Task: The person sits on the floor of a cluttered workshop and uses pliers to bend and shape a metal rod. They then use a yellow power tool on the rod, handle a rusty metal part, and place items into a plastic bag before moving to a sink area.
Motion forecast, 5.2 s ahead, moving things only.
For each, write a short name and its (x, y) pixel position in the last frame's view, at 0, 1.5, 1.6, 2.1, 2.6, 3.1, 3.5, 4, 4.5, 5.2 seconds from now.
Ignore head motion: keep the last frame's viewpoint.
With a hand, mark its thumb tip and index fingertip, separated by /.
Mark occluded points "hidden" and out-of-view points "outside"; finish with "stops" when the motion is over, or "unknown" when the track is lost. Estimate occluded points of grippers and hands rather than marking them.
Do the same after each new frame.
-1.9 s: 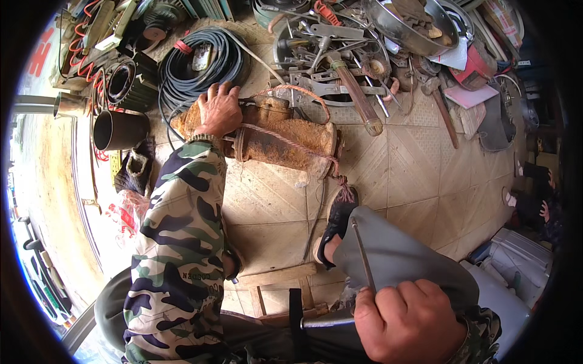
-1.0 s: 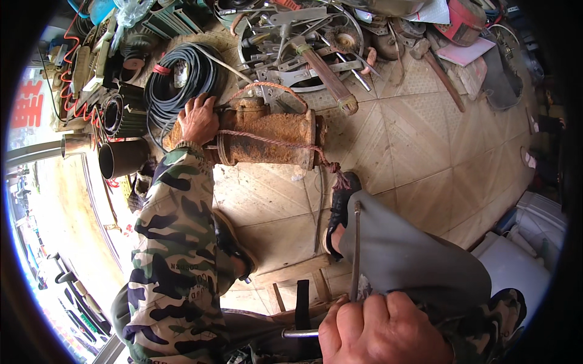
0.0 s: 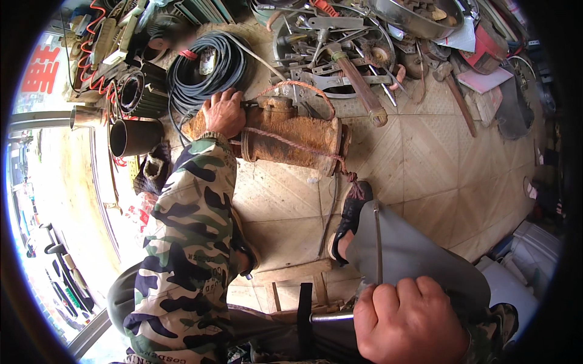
rusty submersible pump: (271, 134) (265, 166) (263, 166) (251, 166) stops
T-handle socket wrench: (379, 255) (319, 256) (309, 256) (287, 183) (265, 164) (250, 169) (267, 158) (262, 204) (267, 211) (294, 203)
left hand: (238, 109)/(240, 93) (230, 174)/(224, 150) (229, 175)/(220, 153) (273, 161)/(289, 154) (272, 156)/(277, 152) (268, 159)/(270, 154) (275, 157)/(280, 155) (262, 178)/(267, 178) (274, 185)/(277, 184) (281, 181)/(288, 177)
right hand: (378, 324)/(383, 322) (359, 251)/(384, 251) (349, 249)/(375, 250) (293, 230)/(263, 216) (250, 203)/(228, 181) (211, 207)/(202, 185) (244, 166)/(259, 174) (258, 251)/(233, 221) (260, 259)/(236, 232) (282, 224)/(298, 238)

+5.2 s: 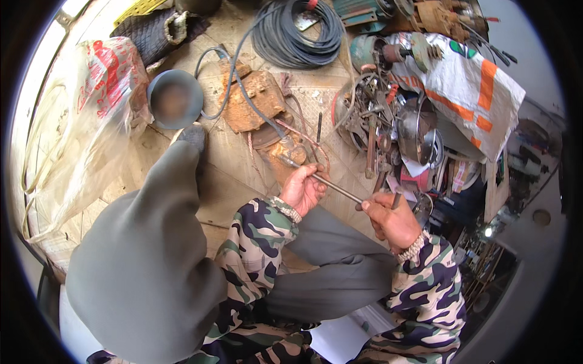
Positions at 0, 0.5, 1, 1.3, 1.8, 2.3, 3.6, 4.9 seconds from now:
T-handle socket wrench: (343, 192) (352, 205) (351, 197) (354, 197) (360, 194) (354, 164) (333, 189) (354, 196)
left hand: (310, 165)/(318, 167) (329, 181)/(338, 184) (324, 173)/(333, 175) (326, 173)/(333, 177) (331, 162)/(341, 168) (324, 146)/(334, 150) (302, 164)/(313, 166) (324, 174)/(333, 178)
right hand: (365, 205)/(364, 216) (383, 234)/(377, 216) (384, 222)/(374, 206) (377, 210)/(374, 219) (386, 222)/(384, 205) (389, 190)/(384, 172) (363, 212)/(360, 200) (383, 222)/(376, 205)

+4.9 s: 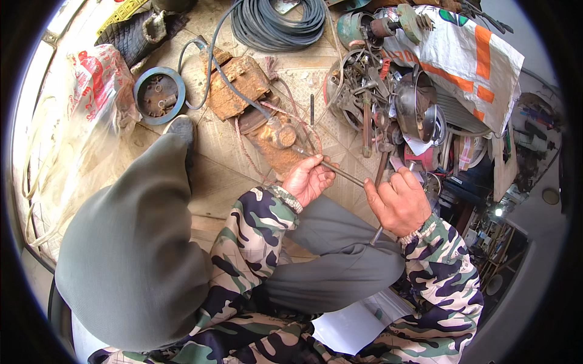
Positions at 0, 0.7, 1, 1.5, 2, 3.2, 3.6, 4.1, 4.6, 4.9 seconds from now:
T-handle socket wrench: (347, 176) (344, 173) (355, 177) (346, 147) (341, 137) (320, 161) (321, 160) (346, 186) (346, 174) (340, 173)
left hand: (316, 155)/(325, 159) (318, 155)/(326, 160) (325, 149)/(334, 155) (314, 130)/(324, 134) (311, 123)/(319, 128) (291, 145)/(301, 149) (291, 141)/(302, 147) (319, 161)/(329, 168) (315, 155)/(325, 161) (313, 155)/(321, 161)
right hand: (379, 201)/(370, 183) (368, 189)/(371, 194) (380, 202)/(378, 189) (383, 169)/(373, 152) (363, 146)/(379, 159) (351, 182)/(352, 169) (345, 170)/(363, 181) (374, 209)/(373, 198) (379, 194)/(376, 183) (364, 190)/(370, 186)

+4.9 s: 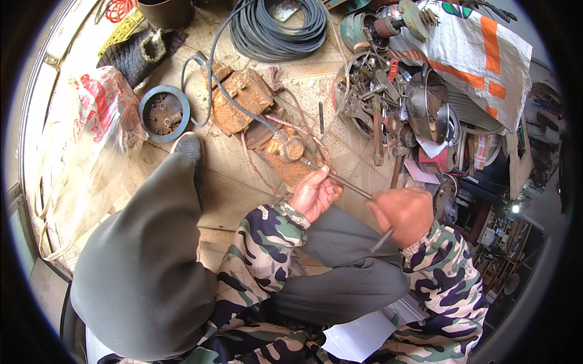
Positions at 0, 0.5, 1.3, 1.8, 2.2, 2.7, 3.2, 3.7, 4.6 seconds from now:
T-handle socket wrench: (352, 187) (355, 186) (334, 198) (330, 187) (326, 188) (356, 166) (355, 154) (356, 162) (358, 192)
left hand: (323, 167)/(333, 173) (329, 162)/(336, 170) (303, 162)/(313, 167) (296, 156)/(305, 160) (297, 157)/(307, 162) (322, 143)/(333, 148) (320, 137)/(331, 142) (326, 140)/(336, 146) (326, 168)/(334, 172)
right hand: (375, 204)/(382, 201) (377, 190)/(390, 202) (367, 217)/(363, 207) (357, 206)/(359, 202) (352, 203)/(357, 203) (388, 188)/(386, 175) (387, 170)/(384, 158) (384, 181)/(394, 176) (381, 209)/(385, 201)

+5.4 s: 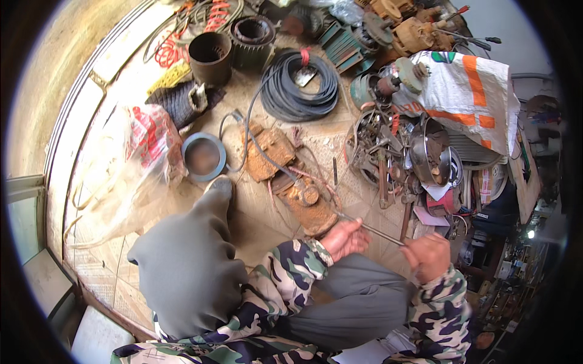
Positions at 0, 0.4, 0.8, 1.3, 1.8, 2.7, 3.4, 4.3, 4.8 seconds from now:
T-handle socket wrench: (378, 233) (371, 242) (349, 229) stops
gray air hose: (352, 127) (352, 127) (352, 127) (348, 149) (396, 189) (327, 210) (326, 215) (333, 225) (254, 184)
metal air nozzle attachment: hidden hidden (350, 174) (357, 199) (399, 246) (362, 227) (347, 252) (353, 250) (432, 230)
left hand: (358, 219)/(365, 232) (324, 192)/(326, 197) (334, 166)/(330, 163) (356, 159)/(358, 165) (407, 166)/(417, 164) (356, 274)/(355, 263) (342, 246)/(346, 232) (342, 249)/(343, 239) (123, 305)/(213, 232)
right hand: (404, 249)/(409, 245) (373, 269)/(372, 275) (338, 266)/(339, 272) (355, 252)/(354, 254) (384, 251)/(383, 237) (369, 227)/(366, 223) (352, 260)/(349, 252) (348, 260)/(336, 255) (439, 236)/(433, 229)

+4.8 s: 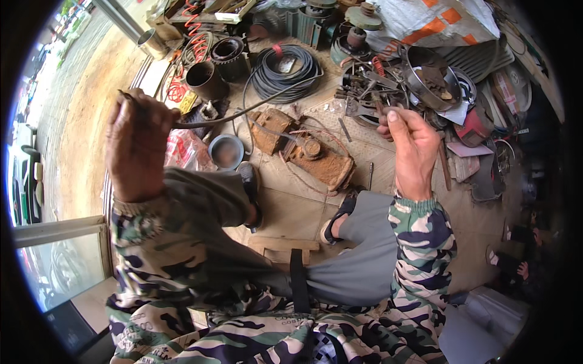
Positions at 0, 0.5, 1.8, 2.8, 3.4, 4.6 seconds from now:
gray air hose: (205, 123) (279, 152) (291, 128) (296, 111) (314, 123) (269, 125)
metal air nozzle attachment: (382, 111) (314, 196) (317, 171) (466, 99) hidden hidden
left hand: (121, 109)/(141, 98) (299, 197)/(294, 196) (314, 178)/(308, 175) (311, 142)/(300, 138) (302, 131)/(307, 118) (324, 189)/(302, 157)
right hand: (394, 113)/(387, 111) (311, 206)/(313, 184) (329, 183)/(329, 162) (451, 112)/(452, 103) (355, 118)/(357, 88) (328, 162)/(337, 159)

